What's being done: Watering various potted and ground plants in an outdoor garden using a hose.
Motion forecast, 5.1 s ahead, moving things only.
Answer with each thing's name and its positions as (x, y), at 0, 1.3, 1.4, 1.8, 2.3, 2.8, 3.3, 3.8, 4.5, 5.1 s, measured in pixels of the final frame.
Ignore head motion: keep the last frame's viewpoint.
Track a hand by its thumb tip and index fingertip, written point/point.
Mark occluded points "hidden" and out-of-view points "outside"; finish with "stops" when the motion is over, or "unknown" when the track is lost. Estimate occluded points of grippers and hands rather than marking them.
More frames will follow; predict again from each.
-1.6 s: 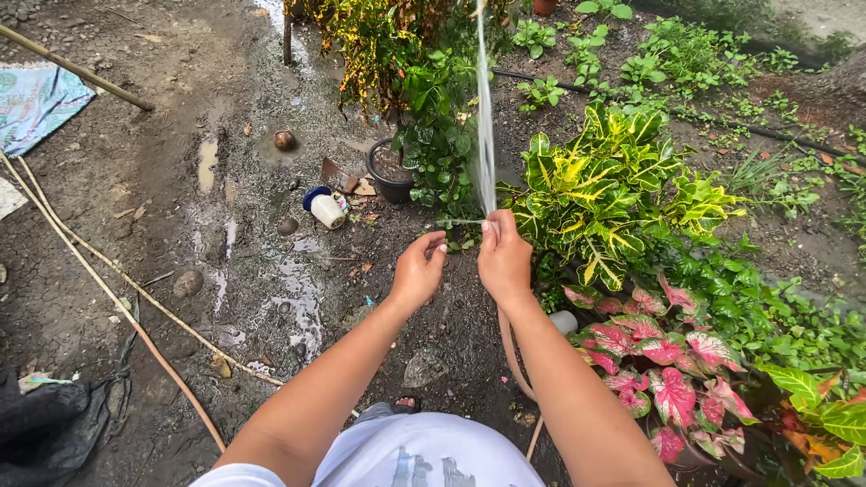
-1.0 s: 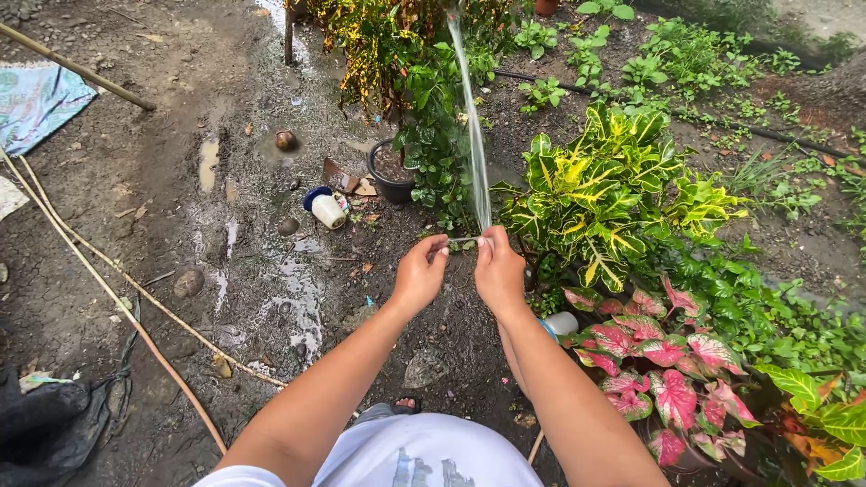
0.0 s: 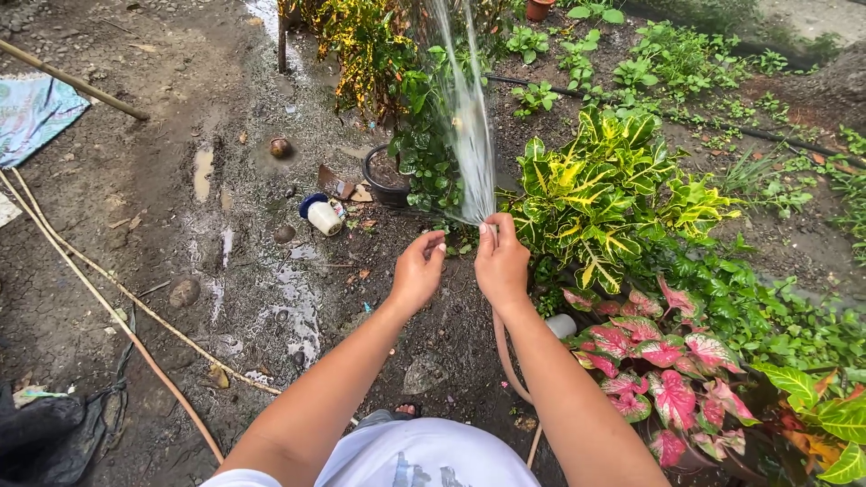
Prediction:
orange garden hose: (503, 352) (501, 361) (504, 364) (530, 445) (526, 448) (531, 449) (535, 451) (538, 455) (536, 454) (526, 456)
left hand: (441, 246)/(441, 234) (430, 254)/(429, 242) (428, 256)/(428, 244) (418, 266)/(418, 257) (424, 274)/(425, 266) (426, 280)/(427, 270) (432, 286)/(433, 276) stops
right hand: (483, 226)/(490, 223) (462, 264)/(467, 260) (465, 269)/(469, 265) (475, 298)/(480, 294) (481, 306)/(486, 302) (495, 318)/(502, 313) (512, 332)/(519, 328) (512, 340)/(517, 336) (510, 353)/(516, 349) (483, 301)/(490, 297)

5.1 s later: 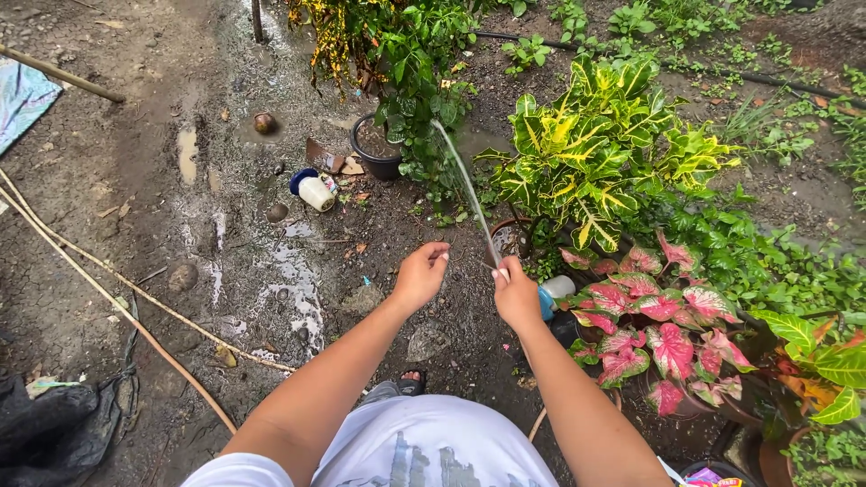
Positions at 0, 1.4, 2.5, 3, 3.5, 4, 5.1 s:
orange garden hose: (539, 422) (516, 316) (671, 312) (701, 285) (673, 267) (673, 280) (661, 286)
left hand: (445, 256)/(447, 246) (471, 205)/(476, 192) (577, 164)/(582, 155) (617, 161)/(620, 153) (620, 130)/(616, 122) (620, 129)/(624, 127) (627, 141)/(633, 137)
right hand: (495, 271)/(502, 267) (529, 187)/(535, 179) (742, 174)/(749, 171) (714, 158)/(713, 157) (690, 139)/(689, 140) (718, 149)/(722, 147) (697, 157)/(704, 157)

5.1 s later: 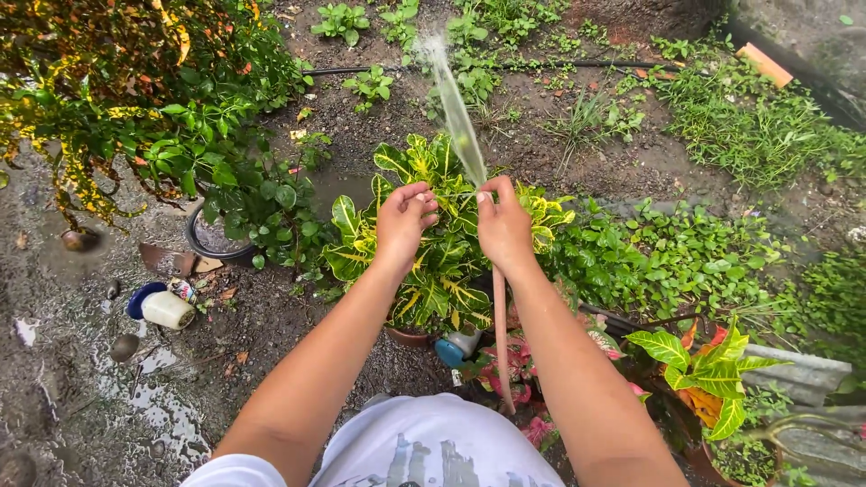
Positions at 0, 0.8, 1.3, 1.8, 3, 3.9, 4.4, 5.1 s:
orange garden hose: (501, 329) (530, 335) (536, 337) (536, 337) (539, 340) (517, 334) stops
left hand: (420, 196)/(426, 186) (433, 198)/(438, 190) (442, 182)/(448, 174) (446, 178)/(450, 168) (451, 183)/(454, 174) (457, 195)/(461, 186) stops
right hand: (481, 196)/(487, 193) (551, 206)/(557, 204) (561, 210)/(566, 209) (561, 208)/(568, 209) (555, 211)/(560, 213) (520, 205)/(525, 205) (518, 210)/(522, 209) (520, 211)/(523, 212)

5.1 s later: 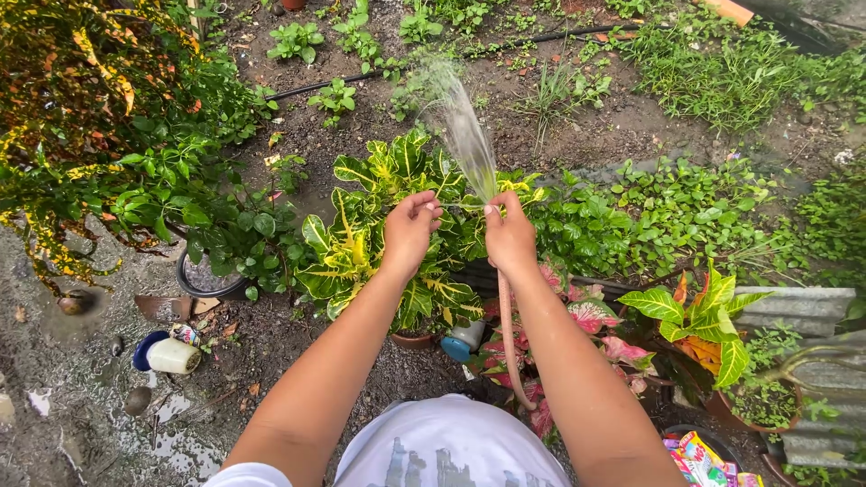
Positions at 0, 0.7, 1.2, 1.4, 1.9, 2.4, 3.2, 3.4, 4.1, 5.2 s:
orange garden hose: (507, 334) (559, 351) (564, 364) (567, 368) (564, 369) (560, 382) (551, 471) outside outside outside
left hand: (430, 205)/(433, 194) (449, 207)/(453, 197) (469, 219)/(473, 209) (471, 221)/(475, 211) (476, 225)/(480, 216) (477, 232)/(481, 225) (479, 315)/(484, 306) (500, 370)/(505, 359) (510, 478)/(511, 457) outside/(484, 476)
right hand: (487, 208)/(491, 208) (574, 230)/(580, 230) (588, 249)/(593, 251) (593, 251)/(598, 253) (594, 256)/(599, 259) (577, 272)/(583, 275) (573, 353)/(578, 353) (578, 391)/(581, 385) (534, 447)/(540, 440) outside

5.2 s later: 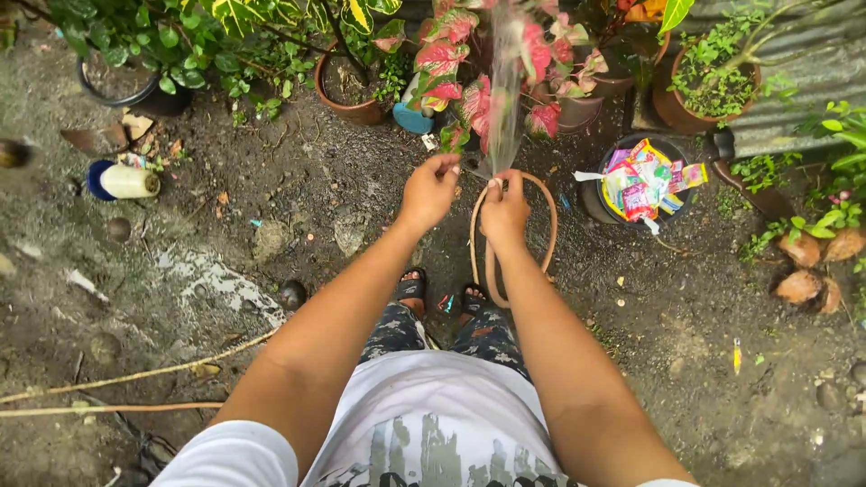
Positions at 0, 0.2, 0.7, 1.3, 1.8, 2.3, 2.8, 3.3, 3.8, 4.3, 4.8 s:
orange garden hose: (490, 275) (490, 282) (507, 293) (545, 204) (546, 198) (563, 202) (521, 205) (559, 213) (555, 214) (544, 219) (541, 215)
left hand: (456, 167)/(457, 158) (457, 188)/(457, 178) (466, 203)/(464, 189) (462, 210)/(456, 195) (434, 218)/(433, 207) (414, 212)/(414, 199) (404, 192)/(403, 178) (455, 219)/(451, 205) (451, 215)/(449, 199) (471, 234)/(477, 247) (455, 228)/(463, 237)
right hand: (492, 182)/(496, 179) (481, 190)/(485, 186) (495, 211)/(499, 207) (492, 216)/(495, 214) (508, 224)/(500, 239) (510, 253)/(509, 263) (544, 233)/(540, 252) (519, 250)/(525, 256) (506, 248)/(512, 254) (443, 252)/(448, 252) (438, 254)/(446, 249)

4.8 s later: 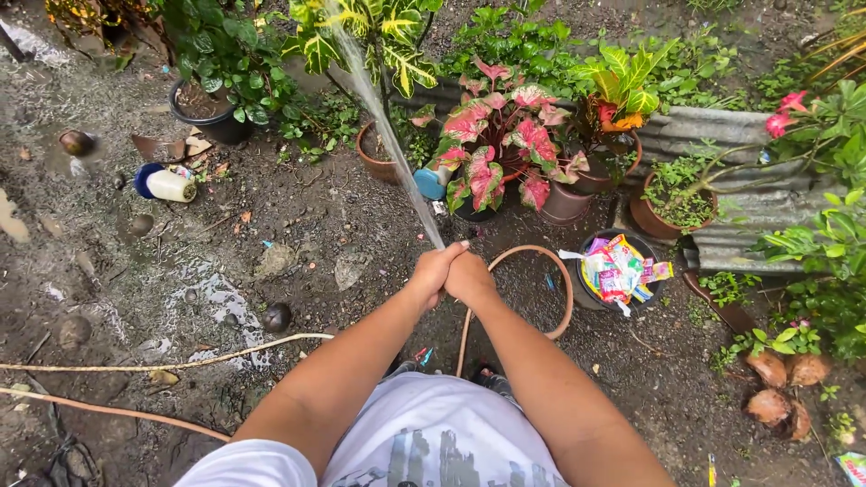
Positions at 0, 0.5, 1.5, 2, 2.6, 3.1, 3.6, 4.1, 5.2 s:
orange garden hose: (534, 249) (529, 247) (533, 356) (540, 274) (577, 306) (589, 311) (585, 277) (570, 261) (583, 255)
left hand: (464, 244)/(467, 256) (472, 239)/(466, 255) (505, 251)/(483, 254) (517, 263)/(502, 266) (556, 298)/(546, 303) (581, 288)/(573, 290) (521, 260)/(502, 244) (484, 209)/(442, 192) (512, 228)/(506, 243)
right hand: (444, 266)/(449, 267) (441, 259)/(447, 255) (533, 281)/(527, 307) (576, 297)/(562, 320) (601, 336)/(584, 352) (602, 333)/(594, 351) (523, 298)/(529, 312) (488, 255)/(495, 269) (497, 248)/(504, 247)

